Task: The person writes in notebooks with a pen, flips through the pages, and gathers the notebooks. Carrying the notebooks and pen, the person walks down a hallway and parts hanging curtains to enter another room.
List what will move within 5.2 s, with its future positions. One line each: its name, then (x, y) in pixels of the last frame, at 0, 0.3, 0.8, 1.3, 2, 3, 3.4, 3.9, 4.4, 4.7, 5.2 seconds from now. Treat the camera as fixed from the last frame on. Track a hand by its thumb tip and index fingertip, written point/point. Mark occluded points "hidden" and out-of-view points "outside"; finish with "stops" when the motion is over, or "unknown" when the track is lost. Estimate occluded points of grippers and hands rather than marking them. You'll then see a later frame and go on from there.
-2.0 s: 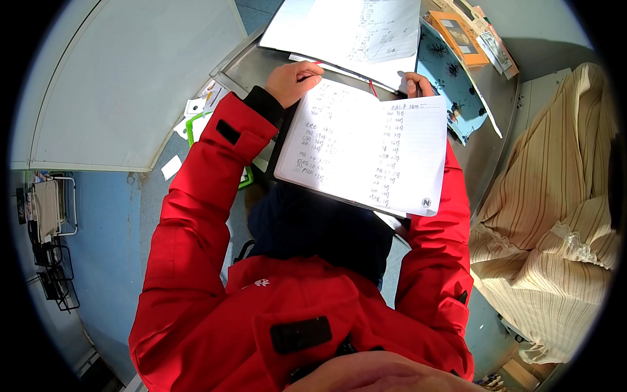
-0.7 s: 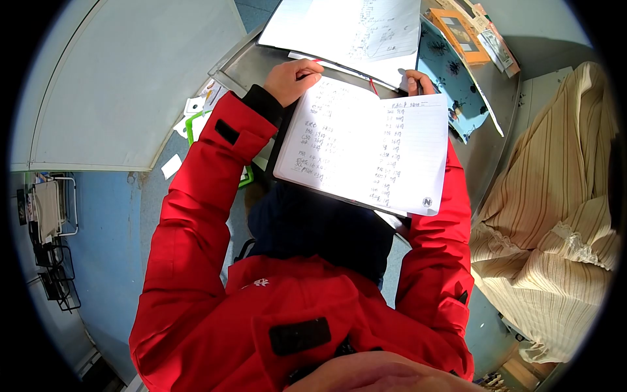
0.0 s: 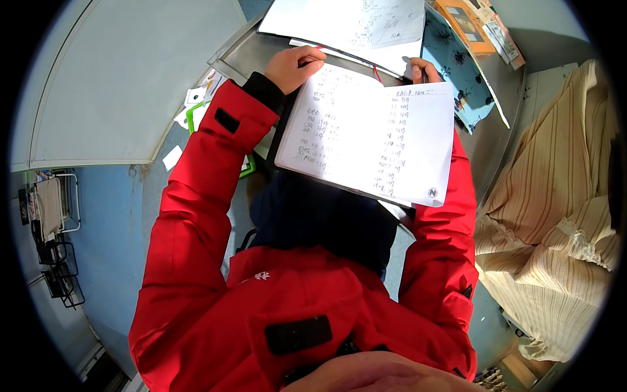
pen: (421, 73) (422, 72) (422, 72) (421, 73) (421, 72) (418, 116) (416, 140) (416, 102) (414, 92) (412, 86) (409, 75)
left hand: (320, 64)/(321, 59) (319, 63)/(321, 59) (320, 64)/(321, 60) (320, 64)/(321, 60) (320, 64)/(321, 61) (293, 178)/(292, 144) (325, 182)/(317, 148) (377, 233)/(399, 207) (300, 174)/(297, 142) (323, 181)/(320, 145) (382, 183)/(383, 172)
right hand: (418, 67)/(411, 62) (418, 68)/(412, 63) (417, 68)/(412, 62) (417, 69)/(412, 61) (417, 67)/(412, 62) (411, 117)/(399, 105) (401, 108)/(393, 100) (396, 80)/(387, 72) (419, 90)/(400, 74) (430, 94)/(412, 75) (441, 91)/(416, 76)

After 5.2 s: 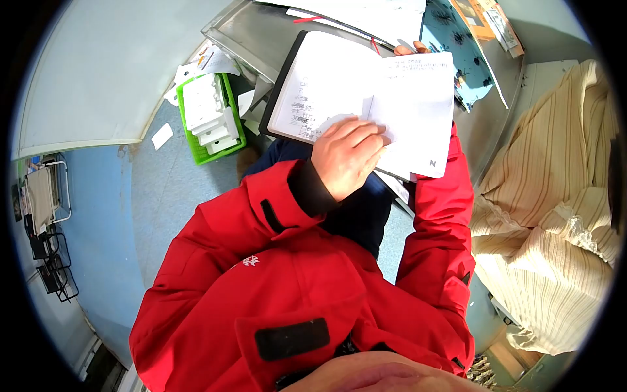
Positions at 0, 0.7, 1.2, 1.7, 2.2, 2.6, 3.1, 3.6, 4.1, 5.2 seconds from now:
pen: (409, 47) (406, 47) (400, 45) (391, 43) (381, 41) (384, 42) (388, 43) (386, 42) (386, 41) hidden
left hand: (380, 151)/(382, 140) (377, 167)/(382, 155) (314, 147)/(303, 108) (312, 143)/(304, 107) (297, 137)/(284, 99) (295, 135)/(283, 98) (294, 134)/(283, 99) (288, 124)/(286, 110) (286, 123)/(286, 118) (283, 126)/(281, 128)
right hand: (441, 64)/(417, 49) (432, 56)/(416, 51) (432, 63)/(408, 49) (398, 50)/(384, 43) (423, 61)/(392, 42) (425, 63)/(396, 44) (419, 61)/(396, 43) (418, 63)/(398, 43) (418, 66)/(391, 53) (408, 66)/(397, 58)

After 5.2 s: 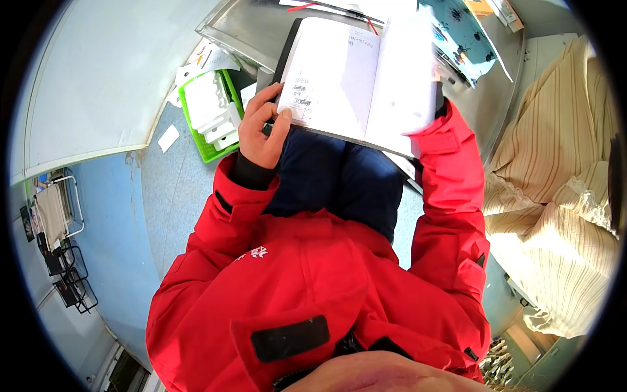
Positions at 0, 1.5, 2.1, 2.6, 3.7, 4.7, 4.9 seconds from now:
black-covered notebook: (359, 83) (350, 79) (350, 79) (351, 82) (396, 133) (370, 136) (370, 136)
pen: hidden (415, 87) (430, 83) (447, 87) (423, 19) (326, 8) (325, 9)
large open notebook: (358, 5) (358, 5) (358, 5) (358, 5) outside outside outside
left hand: (286, 113)/(284, 116) (278, 100)/(281, 105) (281, 103)/(284, 104) (280, 103)/(281, 102) (343, 144)/(343, 138) (349, 142)/(349, 137) (348, 142)/(349, 139)
right hand: (407, 43)/(395, 37) (386, 53)/(369, 52) (407, 48)/(390, 46) (415, 50)/(401, 47) (407, 4)/outside outside outside

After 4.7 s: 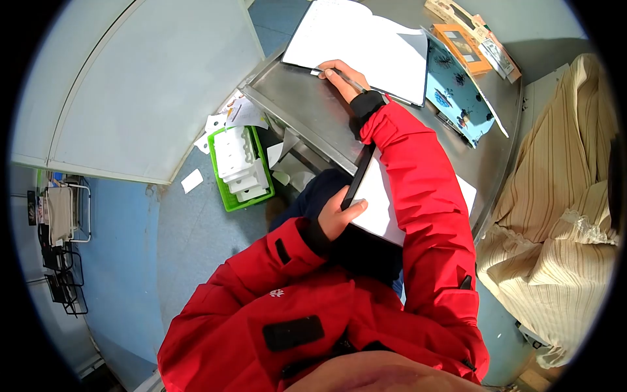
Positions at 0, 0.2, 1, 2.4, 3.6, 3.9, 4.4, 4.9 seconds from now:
black-covered notebook: (384, 198) (383, 198) (386, 202) (370, 173) (372, 169) (371, 169) stops
pen: (351, 83) (350, 84) (346, 95) (416, 164) (390, 176) stops
left hand: (366, 202)/(366, 199) (366, 203)/(366, 200) (365, 201)/(367, 201) (310, 174)/(314, 167) (363, 207)/(357, 179) (361, 206)/(354, 178) (357, 204)/(350, 180) (354, 204)/(351, 181)
right hand: (329, 72)/(322, 69) (328, 73)/(322, 70) (328, 85)/(322, 80) (401, 150)/(402, 137) (400, 174)/(398, 165) stops

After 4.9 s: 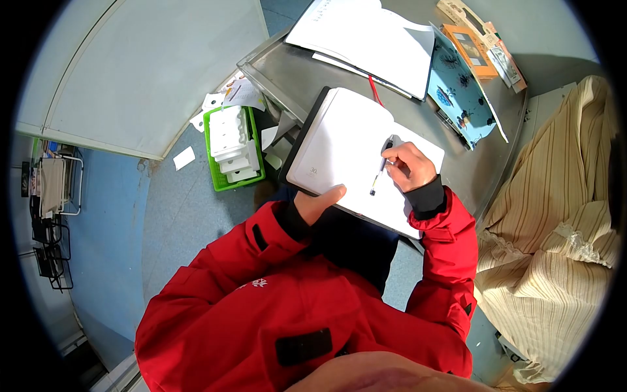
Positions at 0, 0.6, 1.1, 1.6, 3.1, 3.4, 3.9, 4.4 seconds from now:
pen: (381, 168) (382, 167) hidden hidden (380, 186) (406, 167) (385, 29) (375, 42)
large open notebook: (363, 43) (363, 43) (363, 43) (363, 43) (355, 39) (369, 38) (369, 50) (374, 55)
left hand: (343, 191)/(342, 167) (342, 190)/(343, 166) (342, 190)/(343, 166) (342, 190)/(345, 168) (279, 44)/(275, 41) (314, 28)/(302, 23) (328, 59)/(322, 54) (332, 37)/(319, 34)

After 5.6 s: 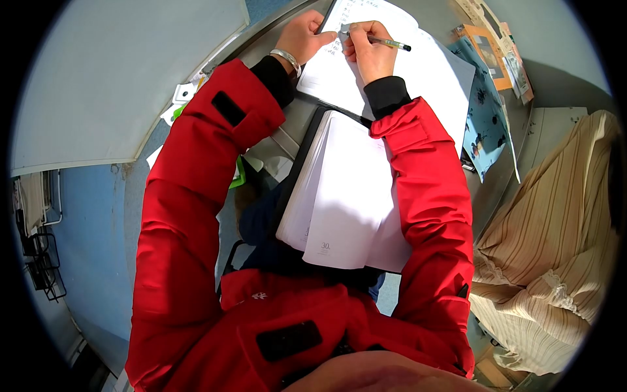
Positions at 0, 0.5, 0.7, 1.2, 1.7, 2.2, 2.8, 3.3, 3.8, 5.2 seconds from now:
black-covered notebook: (348, 192) (348, 192) (348, 192) (348, 192) (348, 192) (348, 192) (348, 192) (369, 202) (386, 222) (416, 230)
pen: (377, 40) (380, 41) (378, 41) (378, 40) (380, 41) (402, 45) (465, 205) (463, 206) (470, 207) (465, 225)
large open notebook: (390, 71) (390, 71) (390, 71) (391, 71) (390, 71) (394, 66) (446, 195) stops
left hand: (334, 36)/(324, 29) (335, 36)/(324, 29) (335, 37)/(324, 29) (334, 37)/(323, 29) (335, 37)/(322, 30) (333, 36)/(322, 31) (249, 165)/(246, 150) (376, 279)/(392, 261) (368, 309)/(371, 306) (374, 242)/(374, 244)
right hand: (354, 26)/(354, 33) (355, 28)/(356, 34) (355, 28)/(355, 34) (354, 28)/(355, 34) (356, 28)/(356, 34) (376, 29)/(376, 34) (458, 183)/(445, 178) (457, 181)/(445, 177) (452, 182)/(451, 168) (460, 210)/(455, 201)

